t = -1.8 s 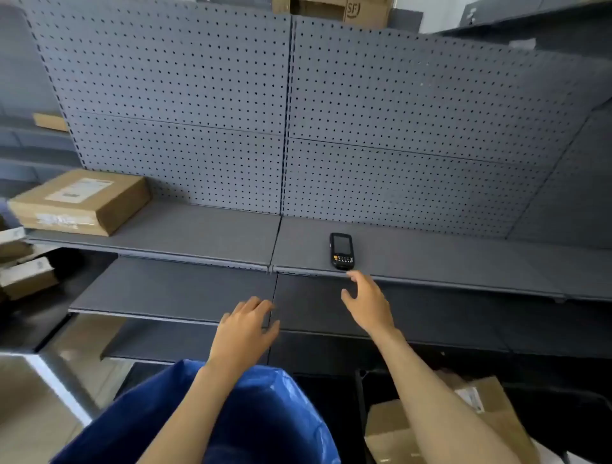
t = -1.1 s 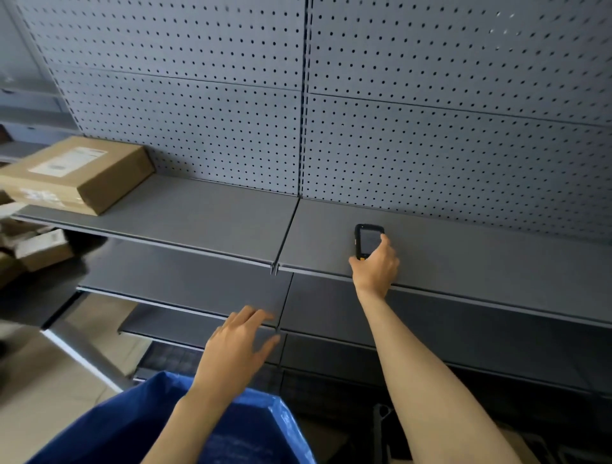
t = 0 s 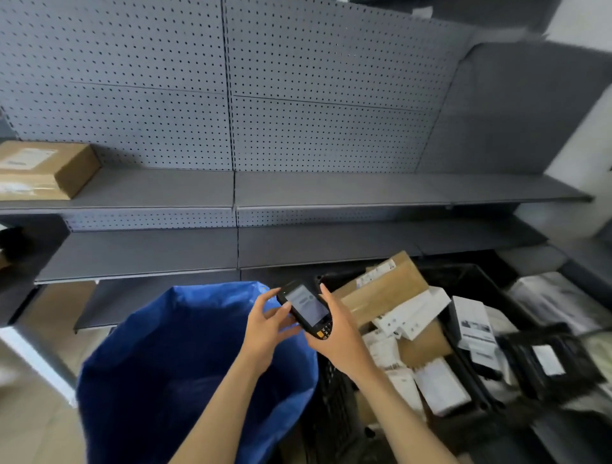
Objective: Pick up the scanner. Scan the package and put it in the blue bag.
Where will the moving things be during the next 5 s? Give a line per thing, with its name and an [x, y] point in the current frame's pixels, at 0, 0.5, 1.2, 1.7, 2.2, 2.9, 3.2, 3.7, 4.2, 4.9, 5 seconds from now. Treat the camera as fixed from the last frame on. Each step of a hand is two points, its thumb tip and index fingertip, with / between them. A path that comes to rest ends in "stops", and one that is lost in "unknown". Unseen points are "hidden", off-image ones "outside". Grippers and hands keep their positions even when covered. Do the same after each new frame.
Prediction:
black handheld scanner: [306, 308] [357, 339] [459, 299] [432, 257] [422, 252] [436, 249] [437, 256] [418, 281] [406, 281] [298, 307] [285, 311]
long brown cardboard box with label: [381, 289] [381, 289] [378, 290] [370, 295] [371, 298] [369, 265] [363, 249] [320, 274] [306, 281] [224, 341] [215, 346]
left hand: [289, 306]/[283, 293] [342, 342]/[337, 325] [365, 314]/[362, 303] [355, 300]/[345, 277] [357, 300]/[352, 284] [364, 272]/[357, 247] [355, 268]/[349, 242] [315, 298]/[317, 271] [298, 309]/[300, 281] [222, 368]/[208, 337] [217, 374]/[201, 345]
right hand: [305, 333]/[325, 285] [341, 352]/[364, 324] [443, 313]/[454, 293] [419, 265]/[428, 252] [413, 263]/[421, 249] [425, 260]/[433, 246] [425, 274]/[432, 251] [414, 298]/[406, 263] [402, 301]/[394, 263] [297, 327]/[295, 294] [282, 333]/[283, 300]

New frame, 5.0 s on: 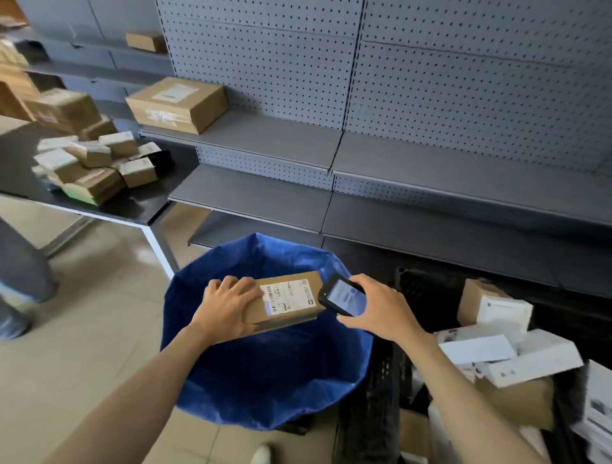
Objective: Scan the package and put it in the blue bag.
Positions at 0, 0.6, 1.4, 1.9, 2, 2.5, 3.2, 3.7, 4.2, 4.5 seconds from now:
black handheld scanner: [345, 298] [311, 311] [315, 324] [317, 316] [317, 313] [341, 310] [542, 385] [608, 408] [570, 379] [517, 356]
long brown cardboard box with label: [273, 302] [281, 321] [296, 357] stops
white box with red mark and hang tab: [475, 346] [475, 346] [475, 346] [475, 346] [475, 346] [475, 346] [475, 346] [476, 342] [452, 327] [420, 346]
left hand: [266, 329]/[260, 296] [276, 351]/[266, 330] [296, 376]/[291, 350] [283, 351]/[280, 342] [284, 341]/[280, 331] [305, 322]/[308, 295] [448, 358]/[450, 324] [476, 370]/[474, 337] [470, 344]/[454, 319] [430, 347]/[417, 320]
right hand: [337, 318]/[348, 284] [296, 318]/[319, 305] [302, 331]/[319, 321] [304, 325]/[326, 311] [303, 322]/[328, 306] [324, 323]/[353, 301] [521, 401]/[550, 377] [586, 423]/outside [547, 393]/[577, 370] [498, 360]/[517, 345]

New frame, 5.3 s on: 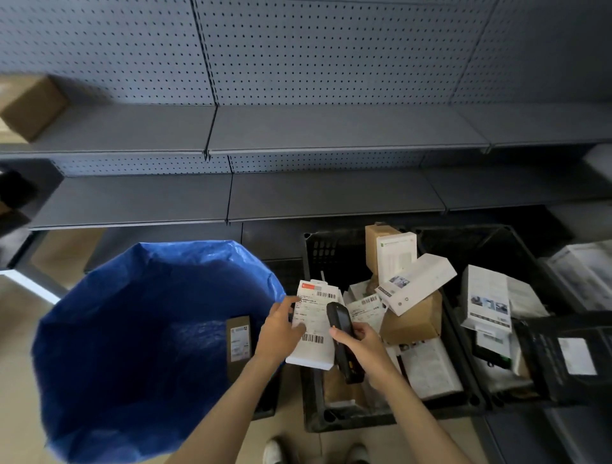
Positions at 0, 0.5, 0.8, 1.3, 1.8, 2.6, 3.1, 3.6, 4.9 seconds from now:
black handheld scanner: [344, 340] [367, 328] [380, 301] [389, 253] [400, 251] [265, 270] [209, 299] [227, 329] [224, 310]
white box with red mark and hang tab: [314, 323] [317, 315] [319, 296] [301, 254] [296, 257] [200, 304] [188, 336] [209, 354] [215, 362]
left hand: [302, 324]/[300, 302] [338, 348]/[318, 316] [330, 334]/[324, 298] [291, 290]/[304, 261] [290, 287]/[309, 260] [182, 355]/[188, 319] [174, 359]/[170, 333] [209, 358]/[201, 346] [198, 339]/[198, 331]
right hand: [329, 332]/[342, 328] [349, 330]/[370, 314] [362, 311]/[382, 286] [394, 273]/[387, 229] [411, 275]/[397, 231] [265, 294]/[266, 258] [196, 317]/[214, 292] [212, 338]/[235, 327] [209, 323]/[234, 298]

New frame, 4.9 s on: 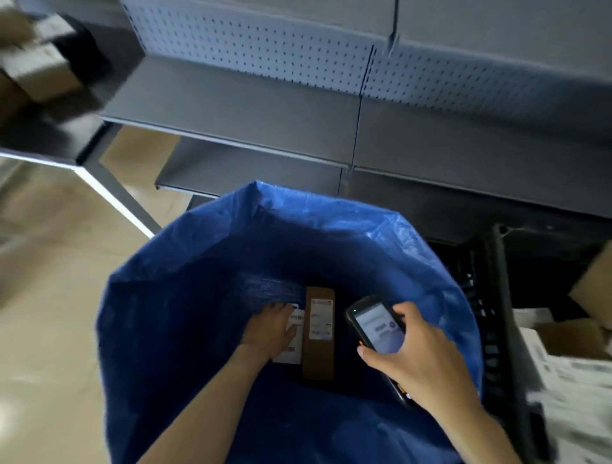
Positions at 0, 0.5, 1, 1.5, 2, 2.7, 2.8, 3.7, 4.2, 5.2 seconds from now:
black handheld scanner: [378, 330] [506, 390] outside outside outside outside outside outside outside outside
white box with red mark and barcodes: outside outside outside outside outside outside outside outside [583, 391] [589, 381]
left hand: [294, 323]/[291, 310] [340, 364]/[333, 326] [598, 419]/[546, 356] outside outside outside outside [610, 434]/outside outside/[600, 430] [598, 447]/[592, 386]
right hand: [355, 348]/[391, 311] [471, 418]/[523, 368] outside outside outside outside outside outside outside outside

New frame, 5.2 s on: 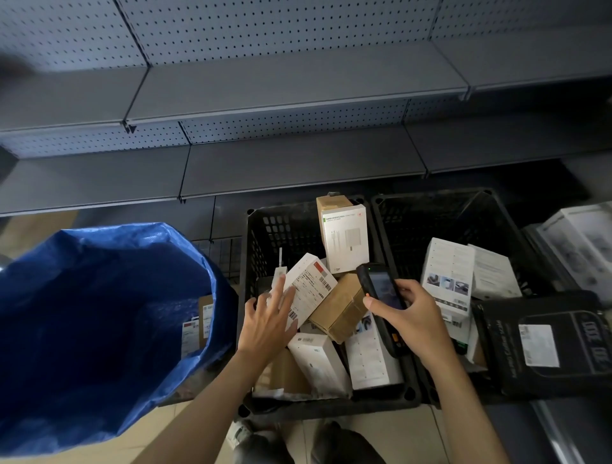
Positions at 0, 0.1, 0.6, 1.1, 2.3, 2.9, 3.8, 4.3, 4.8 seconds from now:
black handheld scanner: [382, 297] [382, 297] [381, 304] [368, 262] [231, 248] [131, 288] [176, 296] [167, 307] [154, 299]
white box with red mark and barcodes: [304, 290] [305, 289] [303, 285] [286, 254] [152, 256] [138, 312] [169, 347] [175, 342] [169, 344]
left hand: [297, 327]/[287, 291] [304, 328]/[288, 288] [293, 331]/[292, 293] [263, 296]/[278, 265] [114, 303]/[128, 267] [122, 338]/[112, 315] [170, 354]/[159, 348] [174, 356]/[164, 350] [160, 345]/[157, 344]
right hand: [365, 302]/[386, 281] [365, 303]/[386, 282] [363, 315]/[385, 290] [367, 289]/[369, 241] [229, 273]/[228, 221] [118, 309]/[140, 274] [167, 311]/[181, 293] [156, 322]/[172, 302] [142, 315]/[161, 292]

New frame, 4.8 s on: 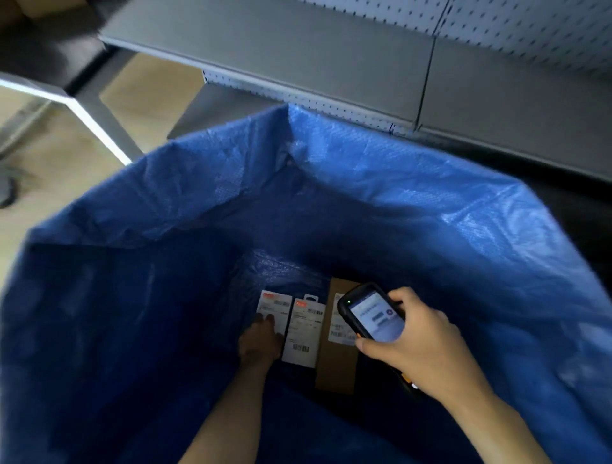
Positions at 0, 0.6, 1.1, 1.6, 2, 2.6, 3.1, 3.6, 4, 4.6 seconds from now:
black handheld scanner: [374, 317] outside hidden hidden hidden hidden hidden hidden hidden hidden
left hand: [279, 332]/[272, 324] [349, 395]/[352, 356] outside outside outside outside outside outside outside outside
right hand: [354, 345]/[382, 305] outside unknown

